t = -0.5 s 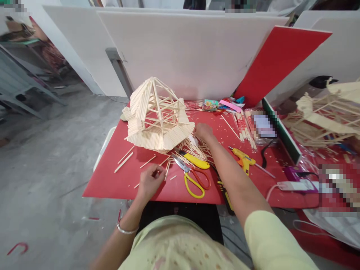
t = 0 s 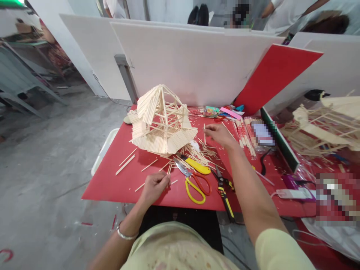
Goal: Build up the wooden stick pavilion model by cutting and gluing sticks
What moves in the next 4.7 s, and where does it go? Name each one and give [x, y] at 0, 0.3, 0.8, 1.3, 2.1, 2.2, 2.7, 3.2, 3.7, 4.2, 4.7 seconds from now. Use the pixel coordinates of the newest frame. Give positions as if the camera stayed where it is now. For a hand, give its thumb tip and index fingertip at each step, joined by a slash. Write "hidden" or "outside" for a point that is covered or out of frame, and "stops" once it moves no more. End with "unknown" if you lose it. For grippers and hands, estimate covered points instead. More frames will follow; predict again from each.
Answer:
short wooden stick: [205, 134] [178, 157] [162, 130] [154, 113] [150, 109] [151, 109] [150, 107] [150, 108] [150, 108] [151, 109] [153, 119]
left hand: [171, 175]/[168, 187] [177, 164]/[178, 160] [148, 138]/[152, 140] [153, 124]/[156, 126] [146, 119]/[152, 121] [146, 118]/[152, 121] [150, 118]/[152, 123] [148, 118]/[152, 121] [149, 119]/[152, 122] [151, 119]/[152, 124] [153, 133]/[156, 136]
right hand: [204, 131]/[204, 135] [188, 150]/[185, 154] [168, 126]/[169, 125] [157, 105]/[156, 95] [156, 102]/[154, 93] [156, 102]/[155, 93] [156, 103]/[154, 95] [155, 104]/[155, 99] [155, 103]/[155, 99] [156, 105]/[156, 100] [161, 115]/[161, 107]

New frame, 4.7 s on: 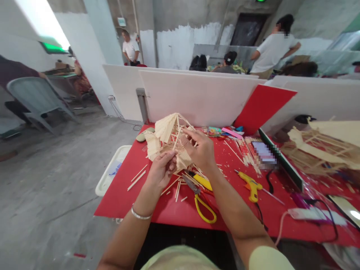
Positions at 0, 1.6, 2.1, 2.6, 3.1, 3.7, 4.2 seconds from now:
yellow hot glue gun: [251, 184] hidden [252, 185] [252, 188] [248, 184] [254, 192] [254, 192]
short wooden stick: [177, 140] [193, 179] [216, 187] [220, 174] [215, 171] stops
left hand: [177, 150]/[177, 153] [192, 189]/[191, 192] [218, 195]/[214, 192] [225, 177]/[223, 180] [218, 172]/[220, 177] [217, 173]/[215, 173] [217, 173]/[214, 174]

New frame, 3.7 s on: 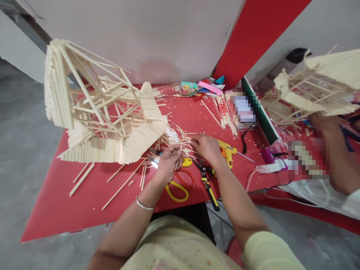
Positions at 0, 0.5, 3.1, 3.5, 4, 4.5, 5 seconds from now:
short wooden stick: [181, 149] [180, 149] hidden [123, 182] [124, 177] [127, 175] [118, 187]
long wooden stick: [123, 185] [123, 185] hidden [122, 184] [115, 192] [116, 192] [118, 189]
left hand: [184, 150]/[182, 148] [183, 149]/[182, 150] [127, 178]/[126, 175] [116, 191]/[122, 189] [121, 184]/[128, 182] [123, 182]/[128, 183] [110, 198]/[114, 194]
right hand: [194, 142]/[194, 142] [199, 142]/[197, 143] [130, 213]/[128, 198] [132, 185]/[129, 173] [128, 188]/[126, 175] stops

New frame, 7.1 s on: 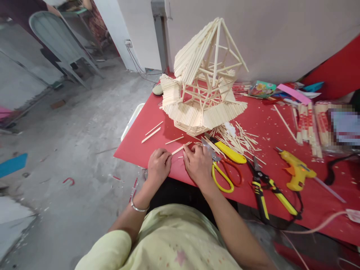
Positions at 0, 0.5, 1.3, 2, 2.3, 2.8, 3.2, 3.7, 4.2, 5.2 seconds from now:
black and yellow cutting pliers: [261, 181] [261, 181] [261, 181] [261, 181] [261, 181] [253, 185] [298, 195] [225, 175] [226, 174] [227, 183]
long wooden stick: [175, 153] [176, 153] [176, 153] [202, 150] [214, 151] [228, 156] [236, 155] [245, 158] [251, 168] [252, 179]
left hand: [170, 156]/[173, 156] [170, 156]/[172, 156] [170, 156]/[173, 156] [191, 160]/[190, 161] [205, 161]/[202, 161] [219, 164]/[214, 164] [226, 167]/[220, 166] [231, 172]/[224, 170] [232, 179]/[230, 178] [233, 192]/[227, 196]
right hand: [186, 153]/[184, 145] [186, 154]/[184, 145] [187, 154]/[186, 144] [229, 167]/[230, 157] [243, 167]/[245, 156] [262, 207]/[278, 186] [289, 215]/[302, 192] [245, 204]/[245, 177] [243, 201]/[241, 176] [242, 205]/[237, 181]

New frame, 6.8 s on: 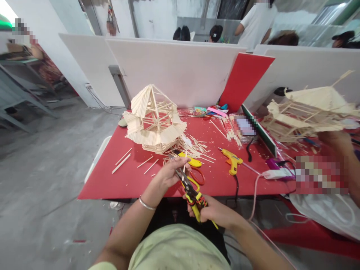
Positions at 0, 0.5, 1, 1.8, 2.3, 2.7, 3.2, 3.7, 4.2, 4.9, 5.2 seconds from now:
black and yellow cutting pliers: [191, 193] [210, 172] [194, 182] [185, 176] [183, 172] [184, 174] [185, 177] [188, 178] [209, 165] stops
yellow-handled scissors: [185, 176] [185, 176] [185, 176] [185, 176] [185, 176] [185, 176] [185, 176] [185, 176] [185, 176] [185, 182] [195, 193]
long wooden stick: [185, 162] [178, 159] [170, 164] [176, 163] [176, 163] [179, 165] [180, 166] [176, 165] [175, 166] [169, 163] [178, 166]
left hand: [186, 159]/[189, 160] [181, 163]/[182, 157] [172, 166]/[175, 161] [176, 167]/[177, 162] [178, 170]/[177, 163] [182, 173]/[181, 165] [183, 174]/[182, 166] [177, 170]/[176, 163] [176, 169]/[175, 164] [172, 167]/[171, 162] [180, 169]/[178, 163]
right hand: [206, 221]/[190, 206] [216, 200]/[197, 181] [190, 210]/[182, 195] [183, 194]/[183, 169] [181, 189]/[188, 165] [180, 190]/[184, 169] [180, 194]/[184, 173] [179, 201]/[177, 184] [206, 170]/[220, 162] [191, 181]/[196, 167] [188, 185]/[195, 167]

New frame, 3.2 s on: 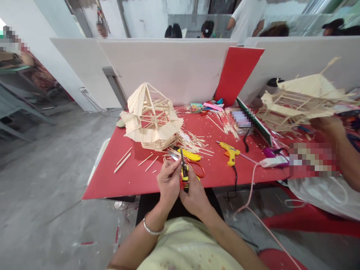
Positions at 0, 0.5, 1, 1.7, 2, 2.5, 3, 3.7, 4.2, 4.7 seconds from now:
black and yellow cutting pliers: [184, 170] [187, 170] [207, 158] stops
yellow-handled scissors: [183, 169] [183, 169] [183, 169] [186, 173] [192, 178] [188, 177] [183, 182] [182, 185] [183, 186] [180, 188]
long wooden stick: [179, 159] [175, 158] [174, 160] [169, 158] [177, 159] [178, 162] [176, 165] [174, 165] [177, 164] [172, 166]
left hand: [182, 166]/[181, 159] [176, 163]/[175, 157] [175, 162]/[174, 159] [171, 161]/[170, 157] [179, 162]/[177, 157] [181, 164]/[181, 163] [178, 169]/[179, 166] [177, 169]/[177, 166] [178, 170]/[177, 163] [175, 169]/[175, 163]
right hand: [180, 186]/[183, 166] [180, 192]/[177, 177] [205, 163]/[218, 155] [191, 174]/[194, 161] [188, 177]/[193, 160] [183, 177]/[186, 161] [184, 183]/[181, 168] [182, 184]/[179, 171] [182, 184]/[179, 175] [181, 184]/[179, 171]

